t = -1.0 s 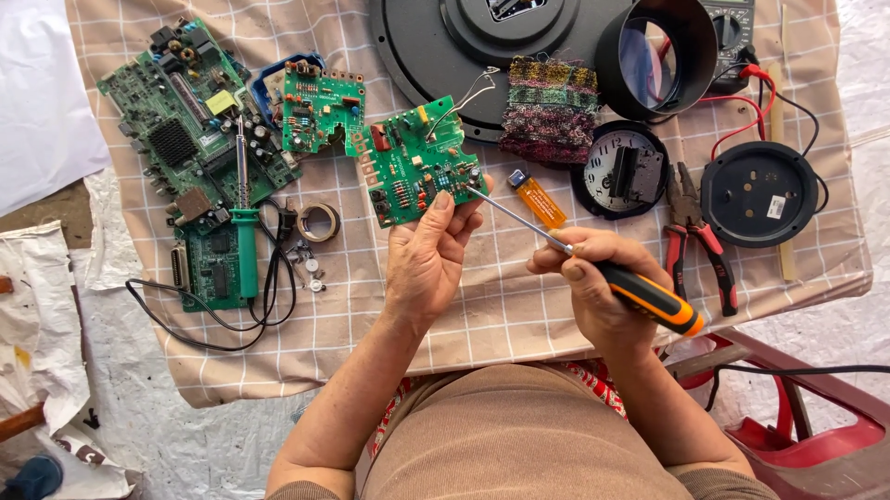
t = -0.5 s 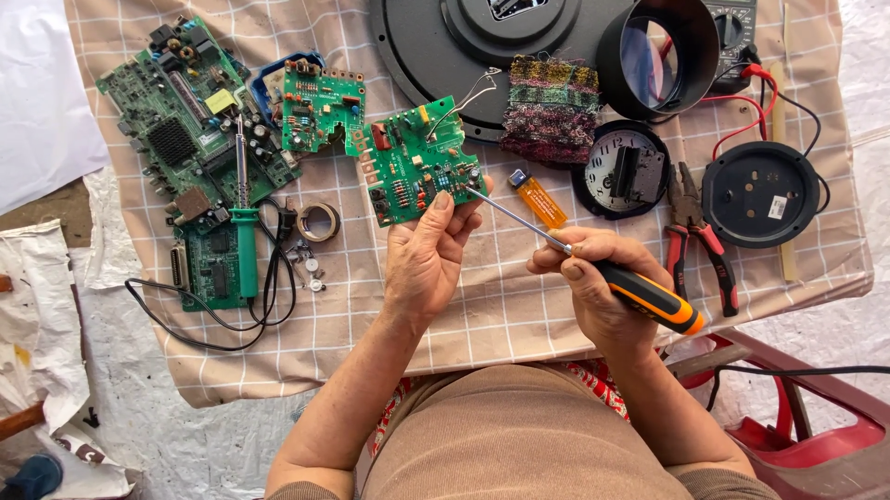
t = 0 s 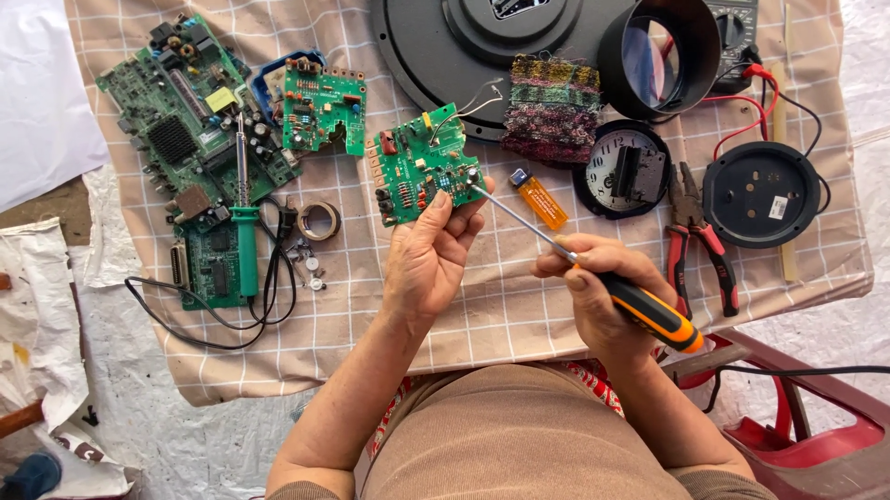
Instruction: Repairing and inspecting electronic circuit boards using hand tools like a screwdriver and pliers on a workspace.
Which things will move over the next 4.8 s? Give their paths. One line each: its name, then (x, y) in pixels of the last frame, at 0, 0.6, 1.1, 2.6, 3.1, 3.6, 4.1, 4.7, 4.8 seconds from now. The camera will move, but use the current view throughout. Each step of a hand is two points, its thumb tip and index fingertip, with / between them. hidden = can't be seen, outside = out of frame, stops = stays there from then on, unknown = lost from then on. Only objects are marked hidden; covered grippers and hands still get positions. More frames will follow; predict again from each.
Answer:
green circuit board with white wires: (424, 164) (429, 163) (427, 164) (425, 117) (439, 123) (454, 130) stops
orange and black screwdriver: (591, 271) (585, 273) (559, 282) (617, 133) (610, 57) (617, 93) (596, 113) (585, 113) (583, 113)
left hand: (449, 194)/(456, 183) (458, 196)/(464, 185) (458, 193)/(464, 183) (447, 150)/(447, 145) (452, 161)/(461, 153) (468, 168)/(475, 170) (473, 172)/(478, 169) (475, 173)/(479, 154) (473, 174)/(478, 151)
right hand: (568, 275)/(585, 262) (559, 278)/(579, 270) (527, 290)/(544, 282) (609, 115)/(608, 116) (605, 54)/(603, 48) (586, 99)/(610, 78) (558, 124)/(581, 104) (548, 129)/(573, 104) (545, 129)/(572, 106)

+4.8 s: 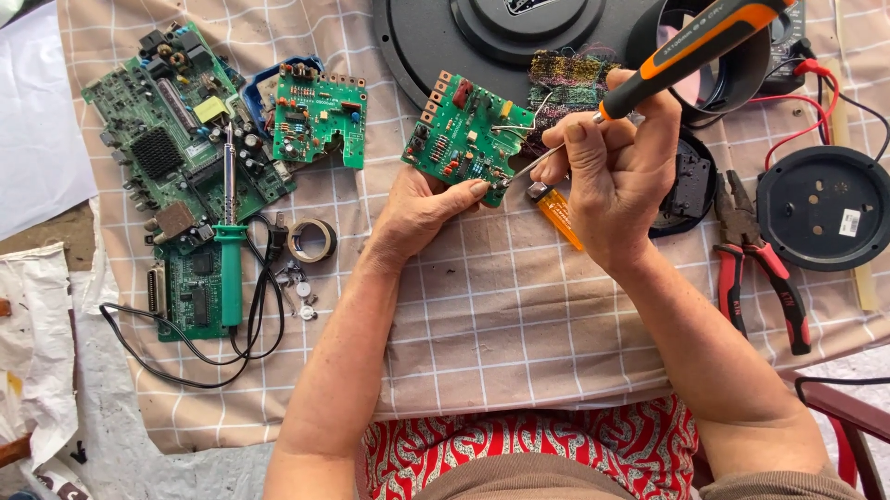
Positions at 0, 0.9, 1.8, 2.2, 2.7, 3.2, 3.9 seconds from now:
green circuit board with white wires: (466, 139) (419, 127) (445, 131) (473, 126) (493, 202) (509, 213) (499, 206)
orange and black screwdriver: (630, 93) (482, 175) (474, 211) (462, 215) (413, 206) (365, 198) (365, 198)
left hand: (487, 183)/(493, 158) (435, 175)/(440, 168) (474, 178)/(478, 188) (501, 214)/(469, 198) (405, 196)/(409, 174) (501, 206)/(504, 183) (471, 190)/(469, 184)
right hand: (577, 121)/(612, 91) (477, 198)/(477, 171) (508, 157)/(486, 136) (530, 143)/(518, 132) (541, 183)/(525, 174) (534, 179)/(518, 160) (526, 145)/(547, 109)

